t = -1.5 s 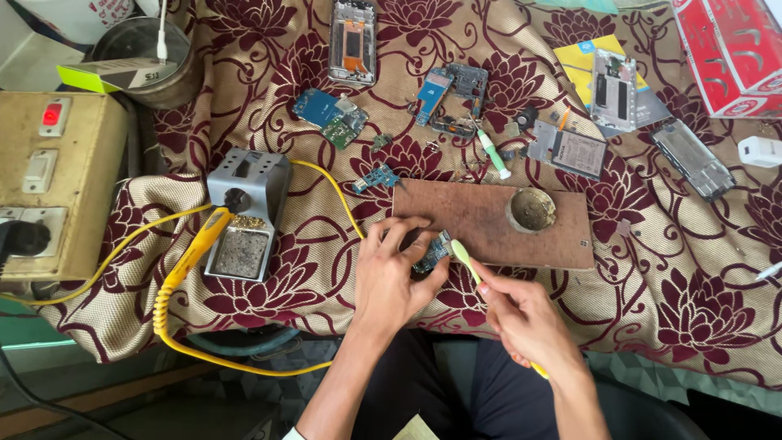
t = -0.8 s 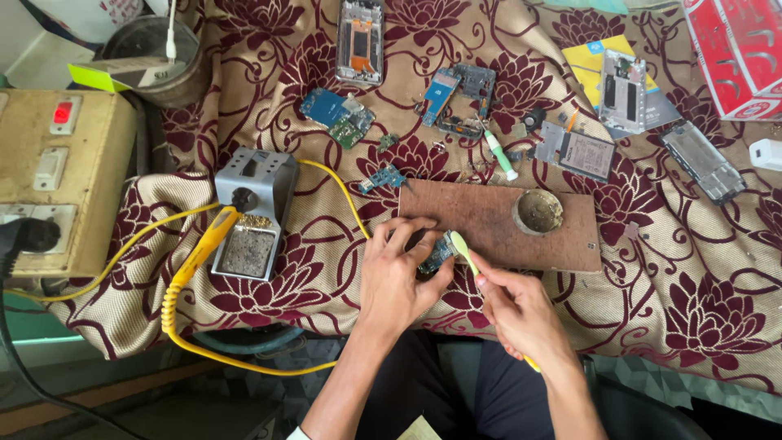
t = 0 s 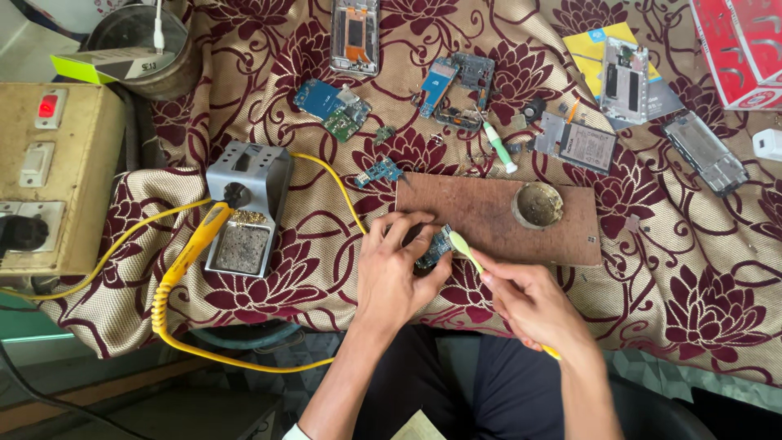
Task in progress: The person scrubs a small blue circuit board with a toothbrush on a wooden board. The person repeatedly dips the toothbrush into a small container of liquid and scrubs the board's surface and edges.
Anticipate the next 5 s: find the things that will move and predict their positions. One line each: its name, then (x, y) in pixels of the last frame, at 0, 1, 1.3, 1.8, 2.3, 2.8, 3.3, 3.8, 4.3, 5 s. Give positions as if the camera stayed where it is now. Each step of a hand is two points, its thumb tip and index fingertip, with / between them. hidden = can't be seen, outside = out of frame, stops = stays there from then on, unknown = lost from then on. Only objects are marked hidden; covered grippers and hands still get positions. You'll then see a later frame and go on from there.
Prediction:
yellow and green toothbrush: (501, 293) (488, 276) (494, 298) (493, 281) (493, 307) (482, 271) (482, 275) (478, 271) (474, 278) (554, 361)
right hand: (492, 284)/(472, 254) (475, 261)/(459, 234) (483, 285)/(465, 255) (479, 264)/(462, 240) (487, 291)/(469, 265) (472, 259)/(452, 237) (474, 266)/(451, 235) (463, 251)/(448, 218) (462, 258)/(448, 232) (525, 357)/(546, 367)

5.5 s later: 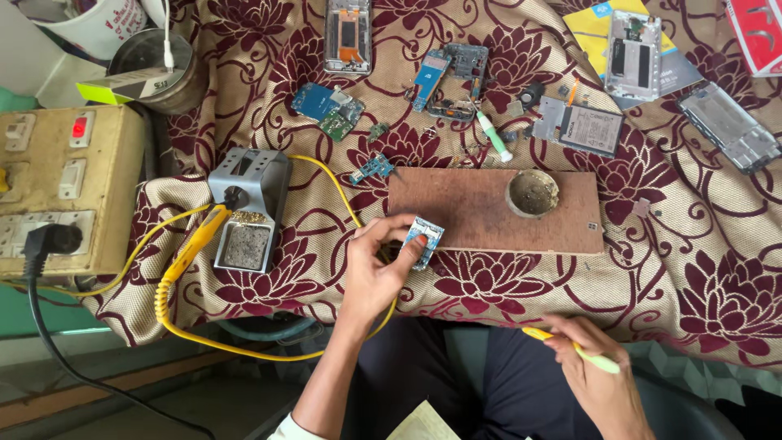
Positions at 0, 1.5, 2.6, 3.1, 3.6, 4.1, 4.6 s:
small blue circuit board: (422, 242) (419, 231) (406, 224) (422, 218) (447, 222) stops
yellow and green toothbrush: (568, 348) (587, 359) (587, 379) (721, 383) (543, 303) (477, 282) (493, 266)
left hand: (422, 239)/(419, 219) (406, 235)/(402, 206) (391, 223)/(387, 211) (411, 230)/(404, 212) (437, 240)/(426, 219) (438, 243)/(430, 226) (438, 245)/(432, 233)
right hand: (559, 337)/(551, 320) (561, 341)/(562, 329) (567, 358)/(568, 347) (678, 351)/(662, 343) (539, 302)/(527, 283) (488, 290)/(472, 253) (505, 290)/(486, 259)

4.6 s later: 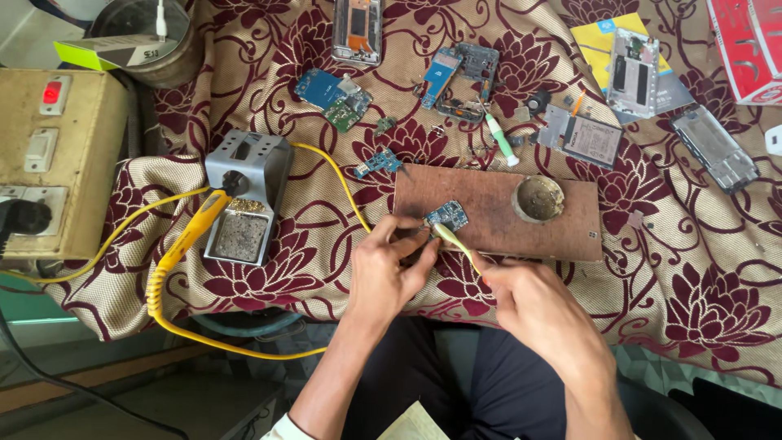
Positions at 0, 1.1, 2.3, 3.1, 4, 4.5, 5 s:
yellow and green toothbrush: (486, 269) (468, 302) (483, 301) (503, 244) (495, 286) (482, 285) (481, 284)
left hand: (434, 246)/(429, 233) (438, 247)/(436, 238) (441, 247)/(432, 235) (440, 247)/(433, 232) (441, 244)/(433, 231) (441, 245)/(429, 222) (439, 247)/(403, 181)
right hand: (497, 292)/(479, 262) (465, 298)/(468, 254) (477, 305)/(478, 261) (526, 254)/(482, 220) (505, 291)/(485, 258) (492, 299)/(477, 266) (486, 291)/(472, 261)

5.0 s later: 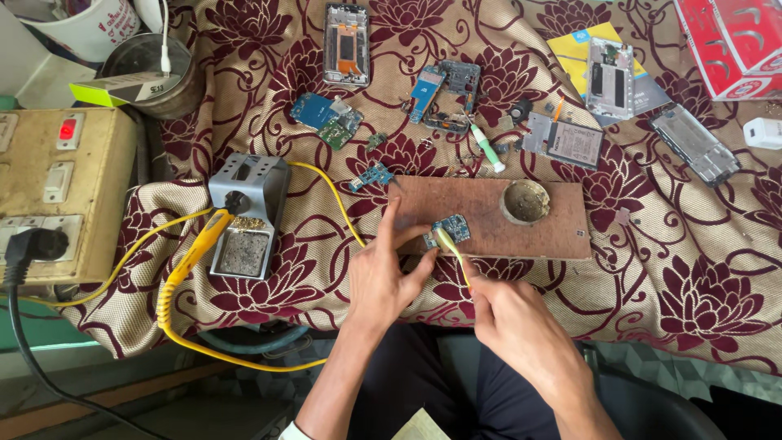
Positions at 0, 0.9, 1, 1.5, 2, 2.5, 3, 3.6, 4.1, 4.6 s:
yellow and green toothbrush: (473, 288) (475, 277) (466, 269) (468, 280) (463, 289) (475, 277) (466, 274) (462, 271) (473, 288) (471, 292)
left hand: (431, 255)/(393, 193) (431, 250)/(387, 196) (432, 251)/(389, 198) (433, 249)/(393, 200) (433, 253)/(394, 202) (431, 252)/(394, 202) (432, 249)/(396, 202) (436, 254)/(399, 207) stops
right hand: (478, 295)/(463, 267) (479, 294)/(462, 253) (468, 289)/(455, 253) (468, 296)/(456, 254) (468, 308)/(459, 262) (474, 288)/(463, 257) (466, 286)/(456, 248) (459, 278)/(452, 251) (476, 293)/(462, 264) (473, 289)/(461, 265)

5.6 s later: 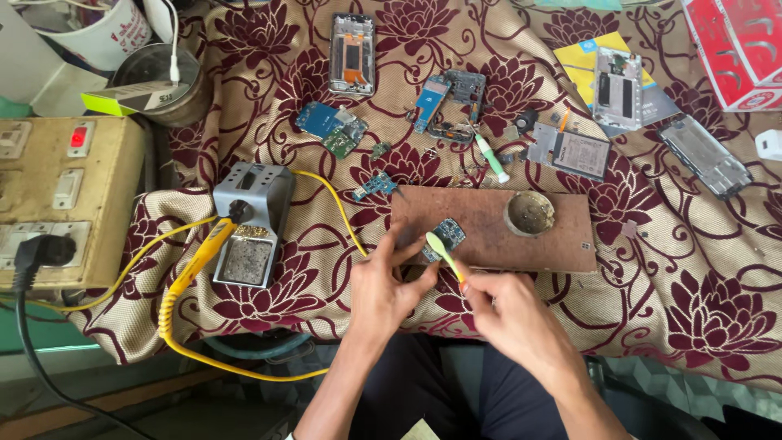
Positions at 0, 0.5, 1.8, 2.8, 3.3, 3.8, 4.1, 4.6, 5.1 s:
yellow and green toothbrush: (467, 287) (462, 285) (468, 287) (517, 385) (521, 382) (529, 379) (516, 359) (471, 369) hidden
left hand: (433, 268)/(400, 222) (431, 267)/(399, 223) (432, 266)/(405, 232) (427, 260)/(406, 233) (429, 261)/(408, 233) (429, 261)/(408, 233) (427, 261)/(406, 233) (427, 260)/(407, 232) (422, 264)/(403, 237)
right hand: (472, 288)/(459, 271) (462, 289)/(451, 275) (461, 288)/(466, 290) (499, 386)/(525, 393) (505, 379)/(533, 390) (512, 371)/(536, 385) (502, 348)/(526, 362) (459, 352)/(479, 363) (417, 288)/(417, 280)

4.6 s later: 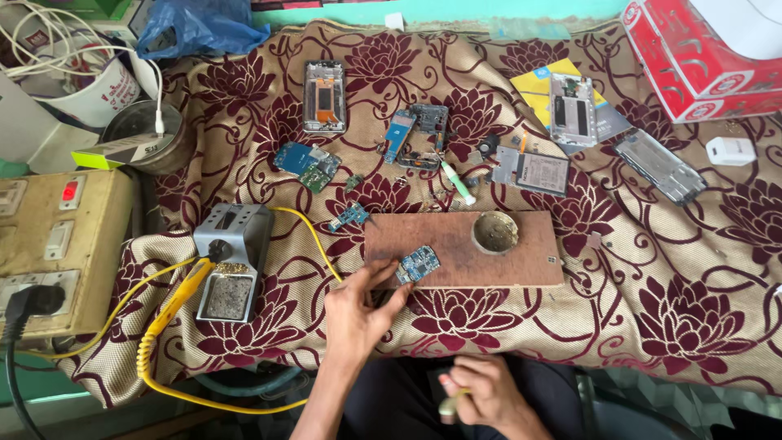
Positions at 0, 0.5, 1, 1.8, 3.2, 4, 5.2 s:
small blue circuit board: (417, 264) (414, 266) (420, 263) (422, 270) (428, 272) (425, 271) (431, 281)
yellow and green toothbrush: (462, 394) hidden hidden (493, 431) (448, 319) (460, 306) (485, 309)
left hand: (407, 286)/(387, 260) (403, 290)/(385, 265) (407, 287)/(389, 268) (409, 290)/(387, 258) (417, 293)/(391, 261) (417, 291)/(393, 263) (424, 296)/(417, 280)
right hand: (449, 376)/(469, 387) (409, 314)/(409, 306) (386, 304)/(389, 288) (476, 432)/(471, 434) (449, 324)/(442, 299) (458, 309)/(458, 307) (491, 317)/(484, 307)

